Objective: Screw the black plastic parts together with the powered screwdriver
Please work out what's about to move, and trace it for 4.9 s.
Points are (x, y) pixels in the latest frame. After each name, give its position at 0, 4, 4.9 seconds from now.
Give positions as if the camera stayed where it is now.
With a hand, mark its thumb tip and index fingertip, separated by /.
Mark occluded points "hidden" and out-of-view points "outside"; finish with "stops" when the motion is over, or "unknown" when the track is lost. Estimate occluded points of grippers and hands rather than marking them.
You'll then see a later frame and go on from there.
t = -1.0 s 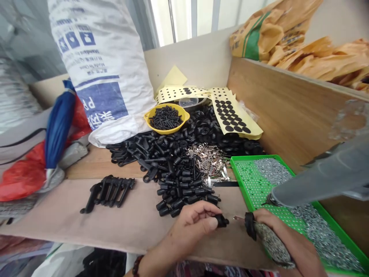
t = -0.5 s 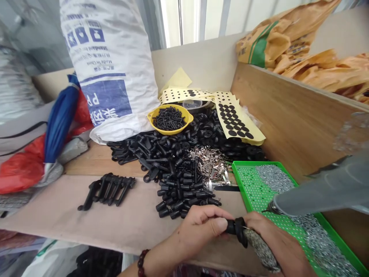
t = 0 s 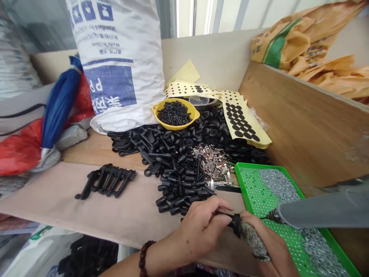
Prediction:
black round base with metal pin: (236, 225) hidden (243, 183)
black plastic cylinder: (229, 221) (223, 177) (229, 180)
black plastic lever handle: hidden (203, 190) (210, 201)
left hand: (228, 217)/(236, 218) (221, 169)/(214, 174) (223, 199)/(227, 193)

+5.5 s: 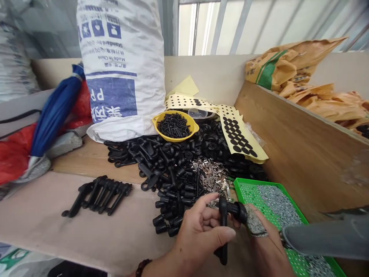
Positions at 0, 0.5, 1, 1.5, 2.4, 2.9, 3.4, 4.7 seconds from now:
grey powered screwdriver: (330, 237) (330, 237) (330, 237) (330, 237) (330, 237) (330, 237) (330, 237) outside
black round base with metal pin: (242, 213) (239, 214) (237, 216) (237, 216) (236, 221) (242, 223) (240, 222) hidden
black plastic lever handle: (223, 229) (222, 230) (225, 233) (220, 227) (224, 229) (230, 234) (228, 233) (257, 261)
left hand: (236, 235)/(221, 197) (234, 231)/(225, 202) (232, 235)/(232, 207) (227, 231)/(238, 223) (235, 240)/(238, 219) (241, 250)/(237, 215) (232, 248)/(236, 216) (272, 256)/(269, 256)
right hand: (233, 212)/(237, 220) (238, 218)/(231, 216) (237, 222)/(227, 213) (234, 220)/(230, 224) (237, 224)/(228, 219) (240, 229)/(234, 220) (241, 231)/(231, 218) outside/(362, 204)

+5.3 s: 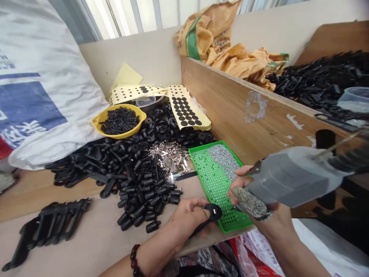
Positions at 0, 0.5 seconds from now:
right hand: (236, 187)/(241, 176) (247, 183)/(241, 179)

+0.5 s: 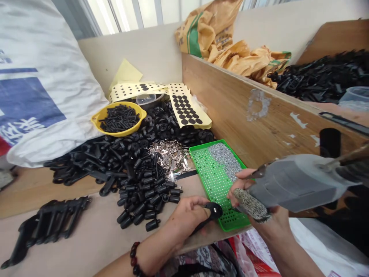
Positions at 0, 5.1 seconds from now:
black plastic lever handle: (206, 218) (122, 217)
left hand: (213, 213)/(215, 211) (143, 214)/(145, 204)

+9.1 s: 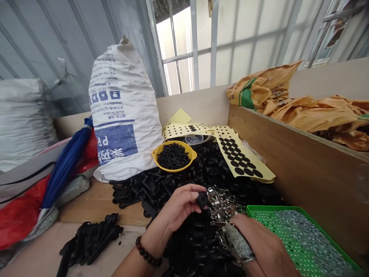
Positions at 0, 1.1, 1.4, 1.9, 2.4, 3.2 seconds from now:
black round base: (202, 199) (214, 236) (218, 250) (231, 276) outside outside
small metal pin: hidden hidden (224, 239) outside outside outside
left hand: (199, 195)/(205, 192) (222, 248)/(223, 235) (222, 259)/(224, 241) (233, 275)/(233, 259) outside/(243, 276) outside
right hand: (238, 234)/(228, 237) (238, 251)/(227, 255) (243, 269)/(231, 276) outside/(228, 274) outside outside

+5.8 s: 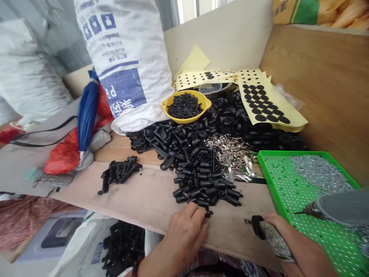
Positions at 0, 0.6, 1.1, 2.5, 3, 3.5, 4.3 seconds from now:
black round base: (258, 227) (245, 217) (255, 217) (256, 213) (259, 206) (257, 205) (252, 203)
small metal pin: (247, 222) (235, 213) (244, 212) hidden hidden hidden hidden
black plastic cylinder: hidden (224, 227) (224, 218) (246, 209) (245, 199) (242, 199) (236, 197)
left hand: (203, 223)/(208, 219) (217, 226)/(222, 230) (224, 225)/(223, 218) (243, 214)/(255, 213) (245, 208)/(256, 210) (241, 201)/(248, 205) (239, 197)/(241, 199)
right hand: (276, 242)/(258, 224) (260, 225)/(251, 230) (272, 226)/(253, 218) (256, 215)/(251, 210) (252, 200)/(254, 212) (252, 200)/(259, 215) (245, 196)/(252, 211)

